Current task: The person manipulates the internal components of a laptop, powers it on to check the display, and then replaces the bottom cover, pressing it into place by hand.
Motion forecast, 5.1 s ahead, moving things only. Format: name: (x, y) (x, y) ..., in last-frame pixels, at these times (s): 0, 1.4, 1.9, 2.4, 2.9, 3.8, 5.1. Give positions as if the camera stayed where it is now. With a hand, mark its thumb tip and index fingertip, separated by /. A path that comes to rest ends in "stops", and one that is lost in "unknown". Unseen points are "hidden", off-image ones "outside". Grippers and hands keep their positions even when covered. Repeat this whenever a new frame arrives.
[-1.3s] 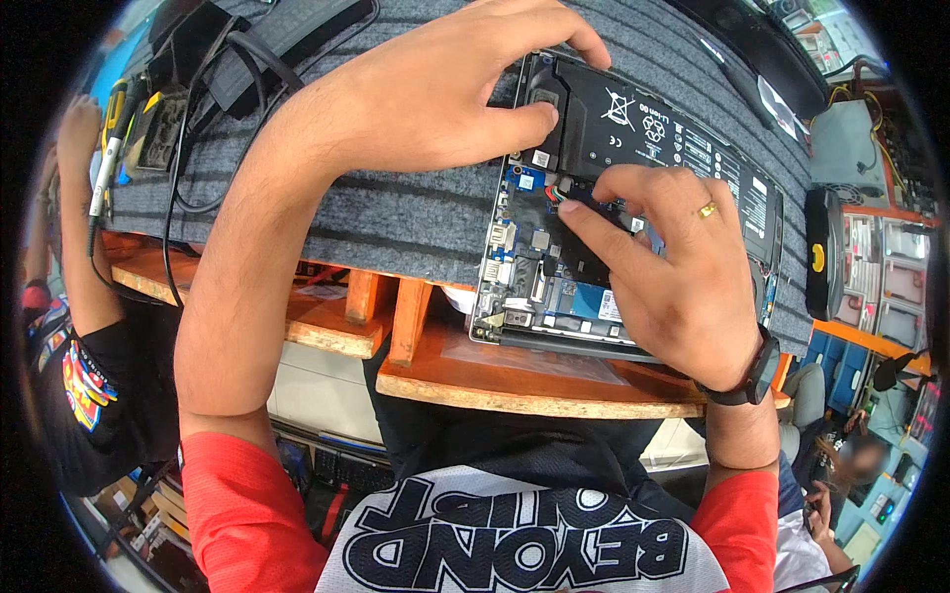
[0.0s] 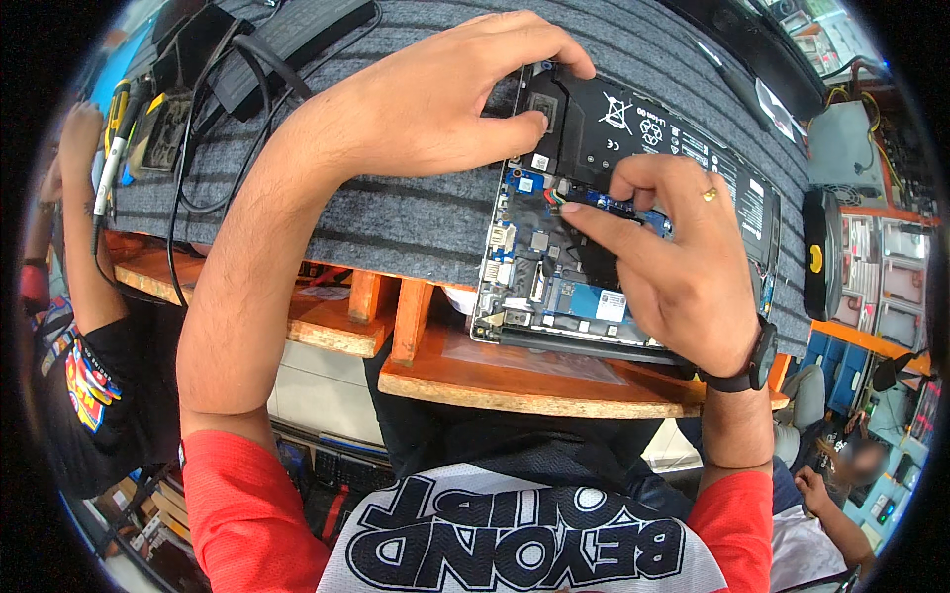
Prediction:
silver Huawei laptop: (631, 215) (627, 216) (663, 233) (683, 243) (684, 208) (671, 185) (743, 287)
left hand: (550, 125)/(597, 67) (547, 128)/(594, 70) (543, 83)/(534, 40) (558, 93)/(498, 85) (505, 43)/(498, 45) outside/(518, 24) (526, 3)/(524, 32)
right hand: (639, 251)/(586, 210) (633, 253)/(574, 215) (819, 235)/(815, 213) (787, 247)/(757, 253) (793, 226)/(765, 215) (691, 107)/(691, 79) (850, 361)/(905, 351)

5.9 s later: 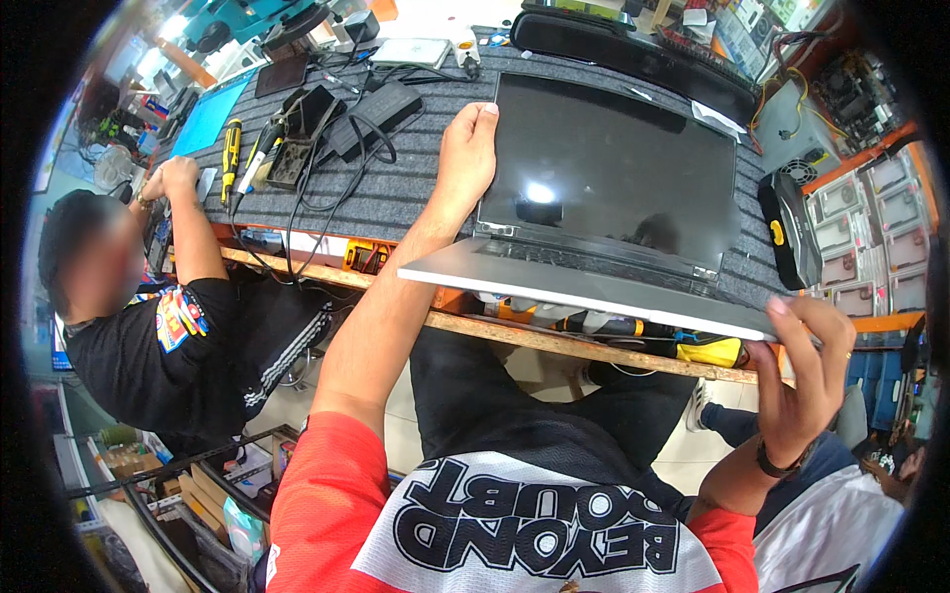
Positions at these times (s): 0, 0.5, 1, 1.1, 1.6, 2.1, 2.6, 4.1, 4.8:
silver Huawei laptop: (597, 245) (597, 247) (616, 250) (617, 252) (622, 253) (617, 254) (616, 255) (607, 252) (616, 255)
left hand: (489, 107)/(502, 116) (486, 108)/(497, 117) (475, 107)/(486, 111) (467, 110)/(479, 113) (460, 107)/(471, 109) (458, 111)/(468, 110) (468, 109)/(482, 113) (465, 106)/(478, 110) (454, 108)/(463, 106)
right hand: (754, 346)/(778, 302) (770, 325)/(790, 283) (729, 316)/(729, 293) (725, 315)/(725, 292) (722, 317)/(722, 296) (720, 318)/(721, 295) (723, 307)/(722, 289) (744, 174)/(719, 159) (741, 188)/(718, 192)

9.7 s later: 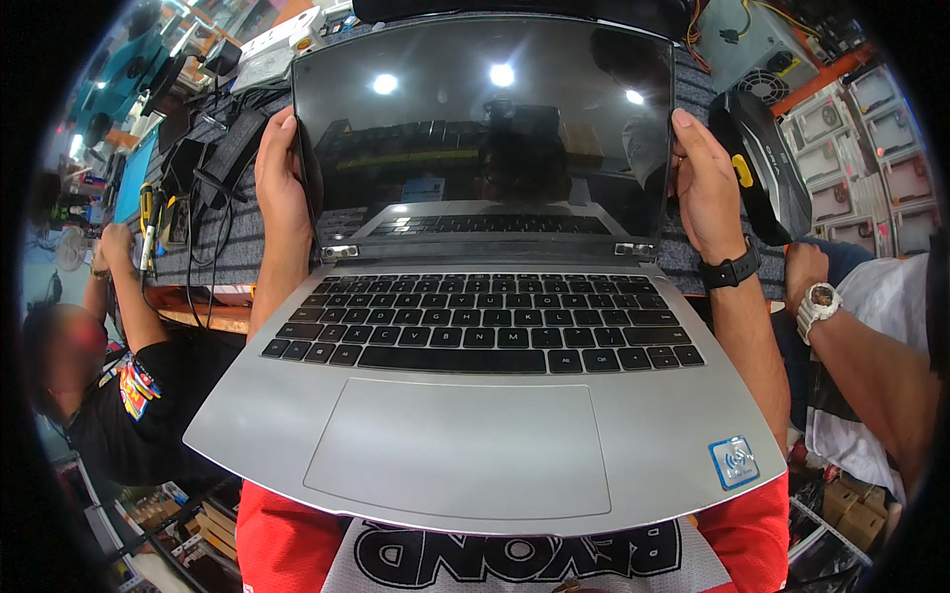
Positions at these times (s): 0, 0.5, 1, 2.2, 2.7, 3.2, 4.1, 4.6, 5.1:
left hand: (285, 120)/(307, 102) (284, 120)/(309, 102) (284, 120)/(308, 102) (289, 119)/(312, 101) (294, 119)/(319, 105) (300, 119)/(324, 106) (300, 123)/(323, 109) (307, 126)/(326, 114) (314, 127)/(329, 110)
right hand: (684, 114)/(650, 117) (684, 115)/(649, 117) (685, 114)/(651, 119) (686, 116)/(656, 119) (676, 115)/(645, 108) (678, 116)/(648, 112) (701, 97)/(686, 79) (667, 17)/(625, 25) (588, 10)/(586, 18)

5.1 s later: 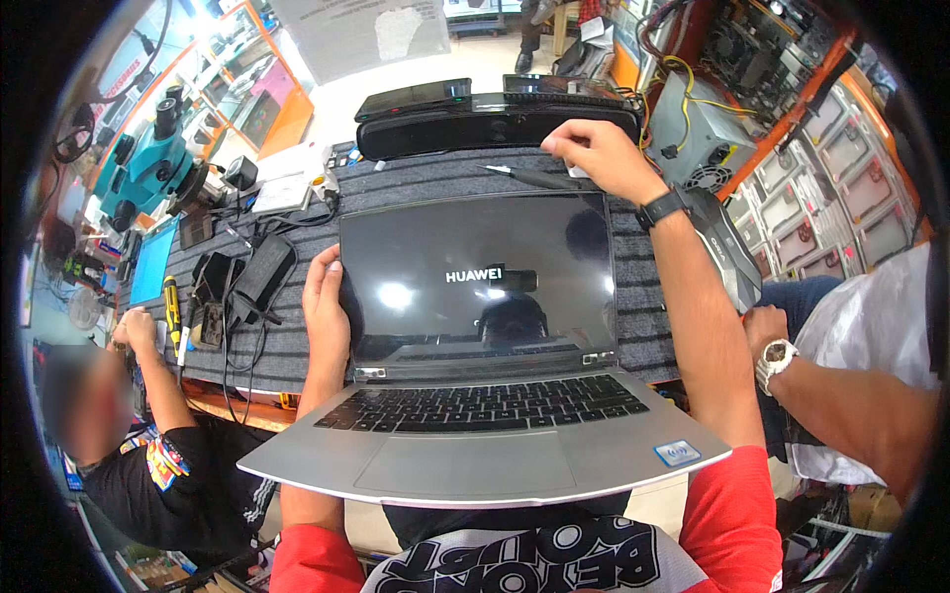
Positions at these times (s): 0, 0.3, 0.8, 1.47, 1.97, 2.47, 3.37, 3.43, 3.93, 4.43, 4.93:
silver Huawei laptop: (481, 365) (484, 367) (482, 370) (484, 361) (481, 360) (483, 358) (542, 335) (498, 326) (509, 299) (484, 360) (484, 368)
black-handled craft knife: (534, 178) (522, 175) (515, 152) (522, 154) stops
left hand: (336, 263)/(347, 247) (336, 264)/(346, 249) (335, 265)/(345, 249) (335, 259)/(345, 241) (326, 225)/(341, 239) (325, 214)/(339, 214) (301, 228)/(313, 231) (330, 219)/(343, 226) (357, 202)/(365, 218) (336, 209)/(348, 208) (327, 208)/(346, 205)
right hand: (552, 147)/(551, 150) (543, 182)/(536, 163) (531, 152)/(531, 139) (621, 206)/(610, 194) (616, 209)/(594, 195) (608, 212)/(592, 203) (561, 215)/(552, 202) (608, 209)/(595, 199) (627, 202)/(619, 188) (617, 213)/(604, 200) (624, 210)/(609, 197)

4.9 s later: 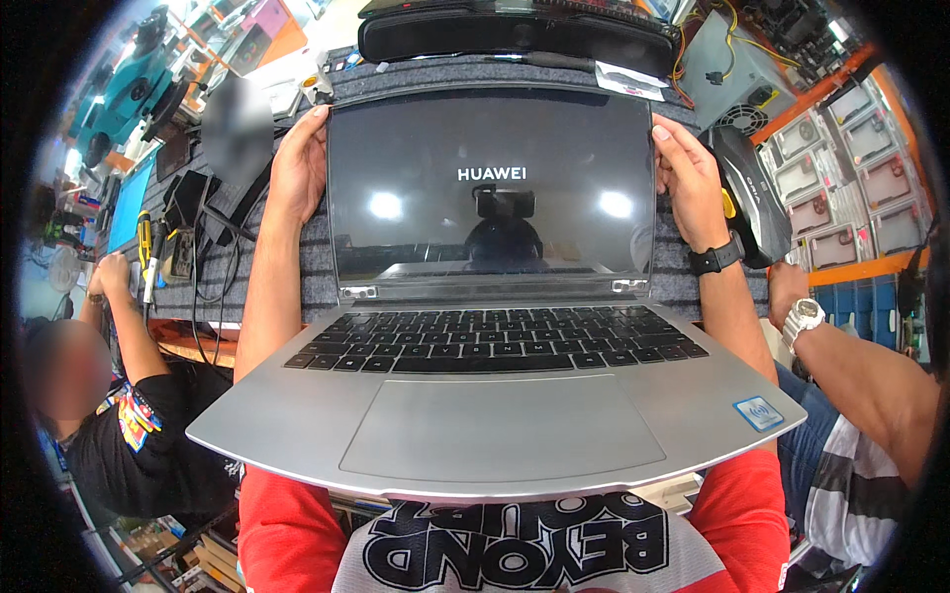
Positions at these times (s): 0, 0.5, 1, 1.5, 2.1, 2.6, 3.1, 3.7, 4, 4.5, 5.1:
left hand: (317, 108)/(339, 105) (316, 110)/(337, 108) (317, 104)/(342, 100) (319, 105)/(340, 107) (321, 104)/(342, 109) (316, 107)/(337, 105) (306, 113)/(328, 107) (304, 113)/(326, 105) (304, 113)/(326, 104) (303, 115)/(327, 108) (287, 125)/(307, 115)
right hand: (660, 130)/(641, 117) (676, 127)/(640, 142) (681, 133)/(649, 143) (671, 124)/(637, 135) (669, 127)/(635, 135) (663, 127)/(637, 151) (662, 125)/(639, 160) (661, 126)/(648, 168) (662, 125)/(646, 166) (659, 125)/(639, 167) (650, 118)/(623, 144)

